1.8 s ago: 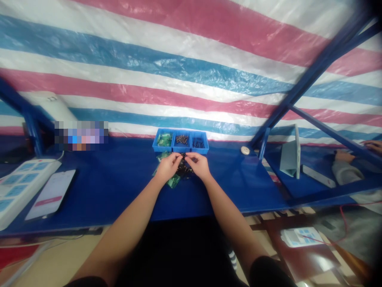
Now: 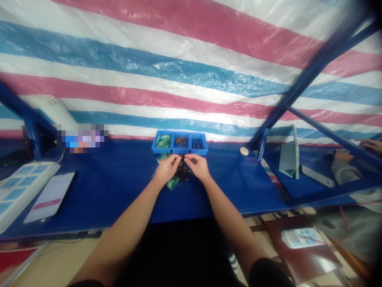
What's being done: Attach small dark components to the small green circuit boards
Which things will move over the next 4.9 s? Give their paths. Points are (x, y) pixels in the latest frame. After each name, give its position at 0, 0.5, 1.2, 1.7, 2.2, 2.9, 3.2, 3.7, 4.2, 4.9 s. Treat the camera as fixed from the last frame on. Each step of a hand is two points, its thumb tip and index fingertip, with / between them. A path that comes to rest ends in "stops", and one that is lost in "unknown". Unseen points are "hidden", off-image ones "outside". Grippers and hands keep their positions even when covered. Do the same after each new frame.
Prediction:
small dark component: (183, 158) (183, 157) (182, 157) (183, 157) (183, 157) (183, 157) (203, 146) hidden hidden hidden
small dark component: hidden hidden hidden hidden hidden hidden hidden (191, 166) (180, 156) (183, 157)
right hand: (186, 160)/(185, 157) (186, 159)/(185, 157) (186, 160)/(185, 157) (186, 160)/(185, 157) (187, 160)/(185, 157) (187, 159)/(186, 157) (203, 150)/(203, 146) (193, 167)/(190, 166) (186, 161)/(181, 157) (185, 160)/(186, 158)

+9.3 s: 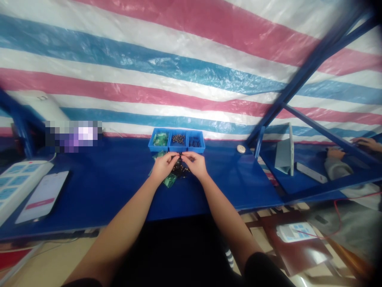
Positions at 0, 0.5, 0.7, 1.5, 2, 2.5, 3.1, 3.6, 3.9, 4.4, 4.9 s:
small dark component: (180, 155) (180, 155) (179, 155) (179, 154) (180, 155) (179, 155) (188, 148) hidden hidden hidden hidden
left hand: (177, 158)/(177, 156) (177, 158)/(177, 155) (177, 158)/(178, 156) (177, 158)/(177, 157) (177, 159)/(177, 156) (177, 158)/(177, 158) (176, 158)/(176, 156) (185, 165)/(179, 147) (186, 165)/(180, 148) (178, 159)/(180, 156) (178, 159)/(180, 158)
right hand: (183, 158)/(182, 154) (183, 157)/(182, 154) (183, 158)/(182, 154) (183, 158)/(182, 154) (183, 158)/(182, 154) (183, 158)/(182, 157) (188, 151)/(189, 146) (178, 165)/(175, 165) (179, 164)/(177, 164) (183, 157)/(182, 157) (181, 158)/(181, 156)

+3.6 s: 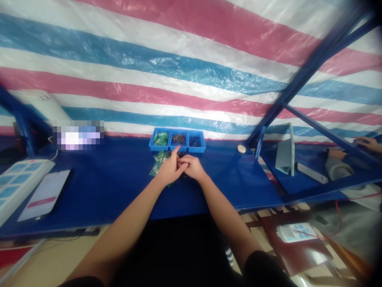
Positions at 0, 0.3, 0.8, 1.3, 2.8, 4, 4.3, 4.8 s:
left hand: (186, 165)/(180, 147) (187, 165)/(180, 148) (179, 159)/(181, 156) (178, 158)/(181, 157) (179, 158)/(181, 156) (178, 158)/(180, 156) (178, 158)/(181, 157) (180, 160)/(183, 158)
right hand: (178, 165)/(176, 165) (180, 163)/(178, 164) (184, 157)/(183, 157) (182, 158)/(181, 156) (183, 157)/(182, 154) (182, 158)/(181, 154) (182, 159)/(181, 156) (184, 160)/(184, 158)

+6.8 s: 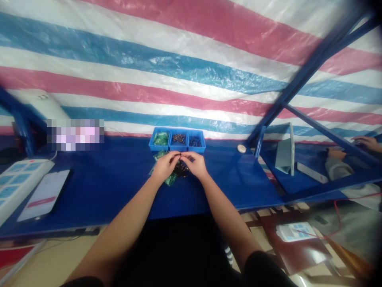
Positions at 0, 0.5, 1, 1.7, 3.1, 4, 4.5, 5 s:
right hand: (182, 158)/(181, 155) (182, 158)/(181, 155) (183, 157)/(181, 154) (183, 158)/(181, 155) (183, 158)/(181, 154) (183, 157)/(182, 154) (182, 157)/(182, 154) (183, 153)/(183, 144)

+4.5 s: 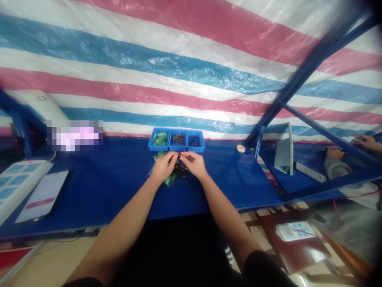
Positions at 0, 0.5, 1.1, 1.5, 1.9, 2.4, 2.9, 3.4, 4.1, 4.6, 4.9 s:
right hand: (182, 158)/(181, 154) (182, 154)/(182, 145) (185, 160)/(185, 161) (186, 156)/(184, 155) stops

